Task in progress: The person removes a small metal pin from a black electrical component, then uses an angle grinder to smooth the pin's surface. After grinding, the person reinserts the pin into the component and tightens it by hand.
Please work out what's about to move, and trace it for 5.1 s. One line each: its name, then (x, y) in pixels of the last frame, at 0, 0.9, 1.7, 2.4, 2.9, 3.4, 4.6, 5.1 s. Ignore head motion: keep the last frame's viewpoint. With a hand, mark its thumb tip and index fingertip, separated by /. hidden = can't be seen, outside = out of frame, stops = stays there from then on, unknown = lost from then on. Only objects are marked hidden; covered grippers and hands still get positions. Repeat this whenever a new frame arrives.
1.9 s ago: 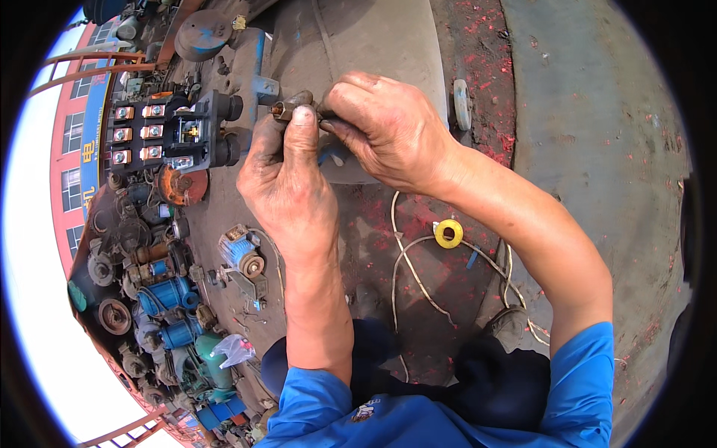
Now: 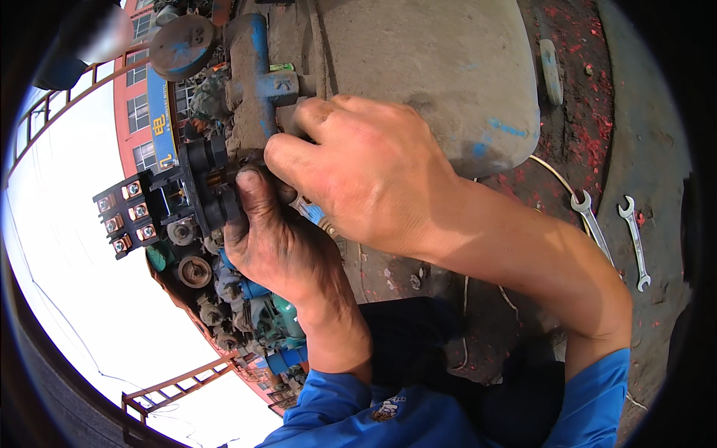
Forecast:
brass fitting on a thin metal tube: (237, 174) (244, 177) hidden hidden (255, 169) (255, 167) (235, 183) (235, 181)
left hand: (232, 180)/(251, 150) (279, 161)/(267, 155) (290, 152)/(239, 146) (293, 155)/(236, 140) (298, 149)/(238, 140) (293, 149)/(243, 141) (300, 152)/(242, 149) (302, 161)/(250, 153)
right hand: (296, 177)/(303, 164) (309, 163)/(300, 140) (335, 140)/(333, 126) (326, 155)/(325, 139) (326, 142)/(319, 123) (326, 144)/(329, 127) (258, 171)/(258, 170) (256, 168)/(261, 163)

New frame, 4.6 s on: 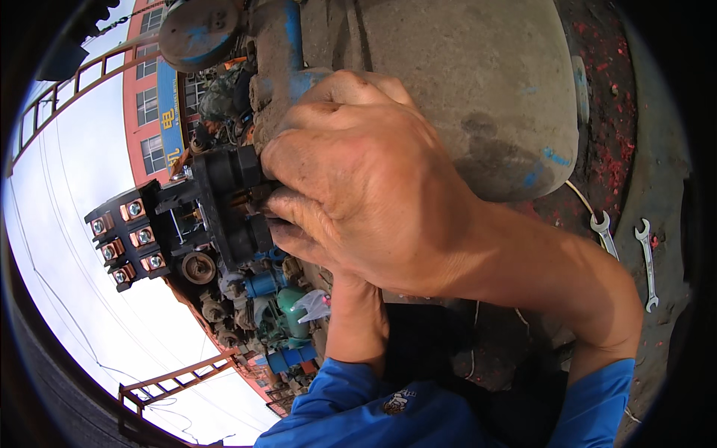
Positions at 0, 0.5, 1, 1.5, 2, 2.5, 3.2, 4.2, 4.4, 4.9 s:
left hand: (332, 164)/(262, 155) (332, 173)/(270, 160) (331, 183)/(273, 167) (313, 187)/(273, 166) (315, 191)/(278, 165) (310, 192)/(276, 164) (296, 197)/(269, 163) (332, 185)/(282, 156) (332, 189)/(275, 171) (326, 186)/(273, 168)
right hand: (288, 188)/(286, 185) (285, 184)/(289, 176) (287, 184)/(281, 169) (279, 189)/(285, 164) (278, 182)/(282, 164) (280, 200)/(286, 178) (285, 181)/(287, 186) (283, 191)/(287, 173) (274, 199)/(282, 179) (268, 195)/(270, 174)

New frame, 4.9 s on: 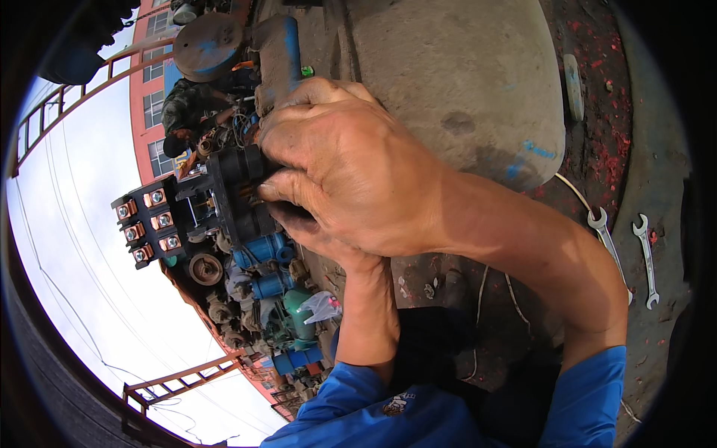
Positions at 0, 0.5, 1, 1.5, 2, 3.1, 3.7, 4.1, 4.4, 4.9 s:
brass fitting on a thin metal tube: (253, 192) (255, 194) (281, 183) (295, 173) (292, 172) (267, 182) (265, 183) (261, 185) (266, 182) (274, 181)
left hand: (325, 184)/(278, 168) (336, 192)/(279, 177) (342, 191)/(292, 162) (340, 195)/(291, 144) (324, 195)/(293, 145) (288, 217)/(271, 162) (298, 213)/(271, 164) (305, 192)/(278, 162) (299, 171)/(279, 149) (335, 164)/(297, 154)
right hand: (272, 189)/(275, 172) (275, 191)/(276, 177) (323, 190)/(322, 170) (325, 182)/(322, 164) (329, 177)/(322, 158) (306, 180)/(300, 170) (315, 200)/(315, 170) (324, 174)/(326, 163) (333, 170)/(319, 151) (301, 187)/(298, 163)

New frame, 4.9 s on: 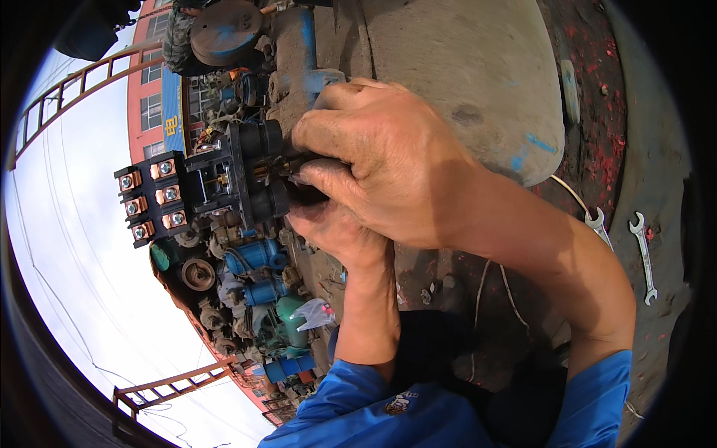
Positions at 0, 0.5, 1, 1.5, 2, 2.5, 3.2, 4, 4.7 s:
brass fitting on a thin metal tube: (282, 169) (281, 167) (273, 170) (266, 170) (272, 168) (282, 168) (296, 169) (361, 139) (363, 140)
left hand: (343, 156)/(304, 147) (344, 162)/(291, 143) (343, 173)/(281, 152) (338, 170)/(280, 148) (338, 167)/(284, 143) (335, 171)/(289, 147) (347, 178)/(288, 147) (355, 151)/(350, 131) (355, 156)/(349, 133)
right hand: (312, 173)/(309, 149) (341, 176)/(329, 155) (317, 173)/(311, 164) (309, 165)/(311, 166) (311, 162)/(307, 153) (313, 166)/(324, 164) (348, 178)/(347, 146) (390, 156)/(383, 141) (394, 153)/(384, 138)

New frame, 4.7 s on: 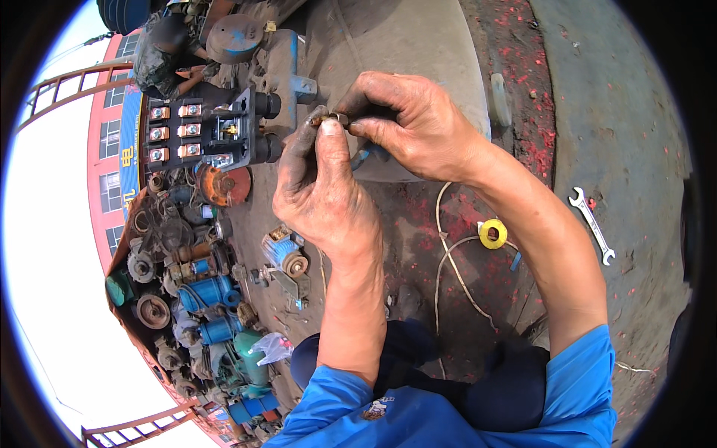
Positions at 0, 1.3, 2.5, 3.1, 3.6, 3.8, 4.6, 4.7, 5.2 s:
brass fitting on a thin metal tube: (333, 119) (308, 139) (309, 140) (307, 139) (309, 136) (300, 141) hidden hidden hidden
left hand: (328, 127)/(324, 114) (312, 135)/(314, 130) (304, 154)/(307, 127) (304, 143)/(311, 134) (313, 138)/(321, 128) (306, 155)/(302, 142) (309, 183)/(298, 176) (312, 181)/(301, 174) (321, 174)/(313, 166)
right hand: (354, 129)/(347, 119) (353, 139)/(353, 130) (354, 138)/(354, 129) (354, 137)/(360, 132) (354, 141)/(347, 126) (347, 141)/(339, 127) (305, 142)/(306, 143) (303, 141)/(306, 142) (295, 146)/(303, 145)

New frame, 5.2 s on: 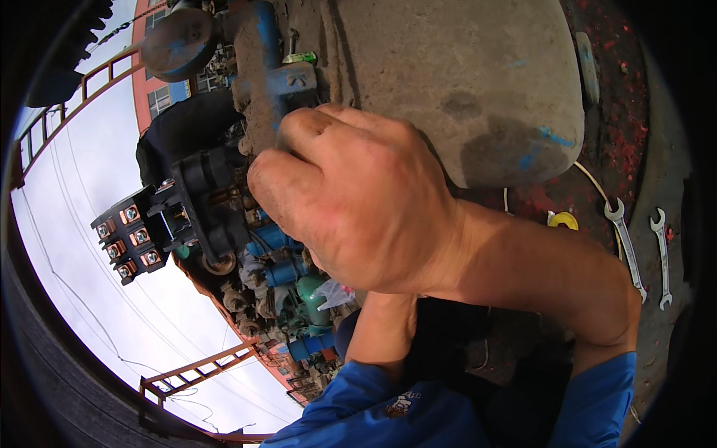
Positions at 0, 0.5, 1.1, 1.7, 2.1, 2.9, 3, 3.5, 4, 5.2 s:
brass fitting on a thin metal tube: hidden hidden (291, 164) (103, 217) (252, 177) (245, 206) (245, 206) (245, 206) hidden hidden
left hand: (344, 189)/(339, 166) (343, 189)/(341, 163) (318, 193)/(331, 156) (426, 300)/(357, 250) (420, 296)/(375, 228) (528, 390)/(520, 404) (485, 398)/(479, 393) (403, 408)/(403, 401) (380, 342)/(388, 323) (229, 211)/(239, 212)
right hand: (279, 198)/(295, 185) (277, 204)/(292, 195) (326, 196)/(299, 143) (297, 84)/outside (256, 111)/(330, 36) unknown

